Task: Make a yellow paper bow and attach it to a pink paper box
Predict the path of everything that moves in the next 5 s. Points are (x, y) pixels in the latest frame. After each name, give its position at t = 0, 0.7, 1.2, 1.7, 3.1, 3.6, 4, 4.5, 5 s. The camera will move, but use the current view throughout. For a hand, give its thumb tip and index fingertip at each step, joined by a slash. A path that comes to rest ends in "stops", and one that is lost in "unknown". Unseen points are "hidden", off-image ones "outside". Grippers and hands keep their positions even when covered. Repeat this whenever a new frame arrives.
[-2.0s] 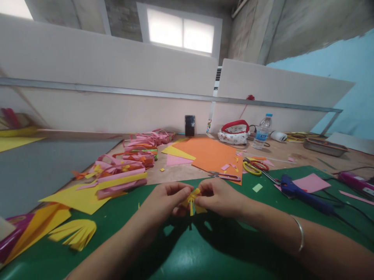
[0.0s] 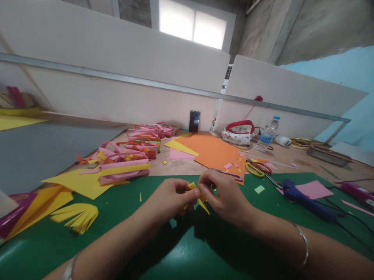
yellow paper bow: (196, 194) (195, 198) (199, 198) (198, 195) hidden (187, 180) (186, 177) (191, 184) (191, 184)
pink thread snips: (236, 177) (236, 177) (236, 177) (236, 177) (236, 177) (222, 168) (200, 189) (198, 187) (196, 187)
left hand: (204, 192)/(196, 203) (199, 202)/(197, 202) (203, 197)/(197, 199) (203, 196)/(198, 197) unknown
right hand: (202, 187)/(201, 191) (201, 190)/(200, 194) (204, 187)/(203, 192) (204, 188)/(203, 191) (219, 170)/(213, 164) (230, 172)/(225, 174) (203, 203)/(199, 207) (198, 190)/(213, 203) (198, 192)/(213, 205)

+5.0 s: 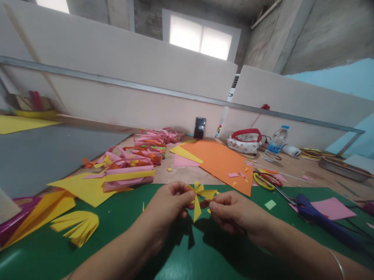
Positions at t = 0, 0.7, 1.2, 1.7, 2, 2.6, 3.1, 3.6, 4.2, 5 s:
yellow paper bow: (198, 195) (197, 196) (198, 196) (197, 196) (198, 196) (202, 198) (197, 194) (197, 195) (196, 193) (206, 215)
pink thread snips: (207, 202) (206, 202) (205, 203) (205, 203) (205, 202) (207, 204) (204, 202) (205, 203) (232, 182) (217, 192)
left hand: (198, 193)/(193, 196) (199, 194)/(192, 196) (199, 195)/(191, 196) (198, 195)/(192, 196) (198, 194)/(192, 196) (200, 194)/(194, 196) (199, 191)/(192, 194) (199, 192)/(191, 195) (197, 188)/(192, 193) (208, 206)/(204, 208)
right hand: (206, 205)/(222, 222) (206, 207)/(220, 220) (206, 210)/(220, 222) (205, 210)/(219, 223) (205, 210)/(218, 222) (203, 207)/(218, 224) (204, 208)/(216, 222) (204, 210)/(216, 224) (216, 195)/(214, 189) (207, 200)/(211, 203)

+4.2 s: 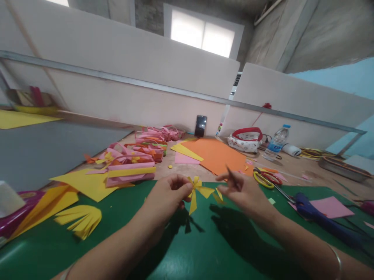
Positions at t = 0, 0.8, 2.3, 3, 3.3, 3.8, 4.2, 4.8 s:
yellow paper bow: (196, 190) (206, 211) (204, 214) (206, 210) (210, 208) (211, 207) (212, 212) (208, 205)
pink thread snips: (233, 179) (214, 188) (211, 193) (214, 189) (218, 186) (218, 182) (215, 187) (221, 188)
left hand: (198, 185)/(192, 189) (208, 203)/(204, 204) (206, 211)/(200, 201) (209, 206)/(203, 200) (206, 206)/(204, 206) (202, 202)/(205, 208) (202, 206)/(205, 212) (207, 201)/(205, 197)
right hand: (216, 192)/(214, 186) (207, 196)/(212, 200) (206, 200)/(213, 203) (209, 198)/(211, 200) (211, 196)/(212, 198) (209, 197)/(211, 196) (206, 201)/(211, 202) (213, 195)/(219, 201)

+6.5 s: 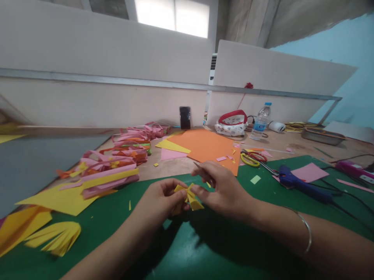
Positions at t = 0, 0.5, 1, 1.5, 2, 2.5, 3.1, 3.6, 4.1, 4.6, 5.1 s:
yellow paper bow: (189, 195) (183, 189) (182, 190) (181, 191) (185, 192) (186, 193) (186, 193) (187, 199) (187, 197) (188, 198) (188, 201)
pink thread snips: (205, 173) (185, 218) (185, 219) (190, 209) (200, 195) (197, 186) (196, 189) (200, 189) (199, 188) (201, 184) (198, 185)
left hand: (194, 191)/(190, 192) (188, 193)/(187, 188) (187, 191)/(187, 188) (186, 190)/(190, 192) (183, 195)/(193, 199) (184, 196)/(190, 190) (188, 193)/(186, 189) (184, 195)/(188, 195) unknown
right hand: (196, 191)/(193, 185) (190, 199)/(189, 202) (190, 200)/(186, 204) (194, 194)/(191, 200) (193, 196)/(195, 197) (189, 192)/(193, 189) (186, 198)/(185, 188) (194, 195)/(195, 197) (194, 195)/(198, 198) (195, 191)/(198, 196) (195, 196)/(196, 198)

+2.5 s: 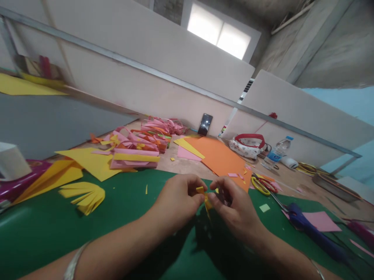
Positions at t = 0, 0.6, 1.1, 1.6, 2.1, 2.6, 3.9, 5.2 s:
yellow paper bow: (205, 197) (205, 196) (204, 202) (204, 200) (206, 202) (204, 204) (215, 182) hidden
pink thread snips: (217, 194) (215, 196) (218, 197) (218, 196) (220, 193) (217, 193) (239, 191) (220, 198)
right hand: (209, 196)/(212, 195) (203, 201)/(203, 191) (210, 201)/(213, 204) (210, 201)/(215, 205) (212, 198)/(215, 204) (211, 203)/(213, 205) (213, 201)/(218, 198) (227, 181)/(224, 177)

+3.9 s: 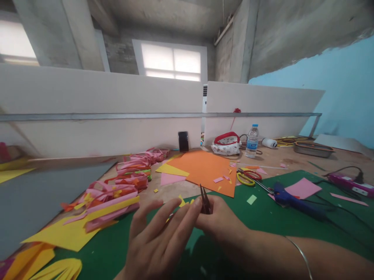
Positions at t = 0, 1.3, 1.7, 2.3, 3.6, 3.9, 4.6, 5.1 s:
yellow paper bow: (185, 202) hidden (175, 204) (182, 213) (183, 214) (184, 214) (188, 219) (189, 224)
pink thread snips: (206, 201) (202, 211) stops
blue hot glue gun: (295, 202) (295, 202) (287, 195) (251, 236) (243, 213) (264, 196) (264, 202) (264, 202)
right hand: (185, 222)/(191, 216) (205, 191)/(203, 189) (291, 195)/(285, 191) (250, 245)/(238, 232) (246, 222)/(242, 214) (271, 203)/(258, 188) (197, 221)/(192, 219) (195, 221)/(190, 219)

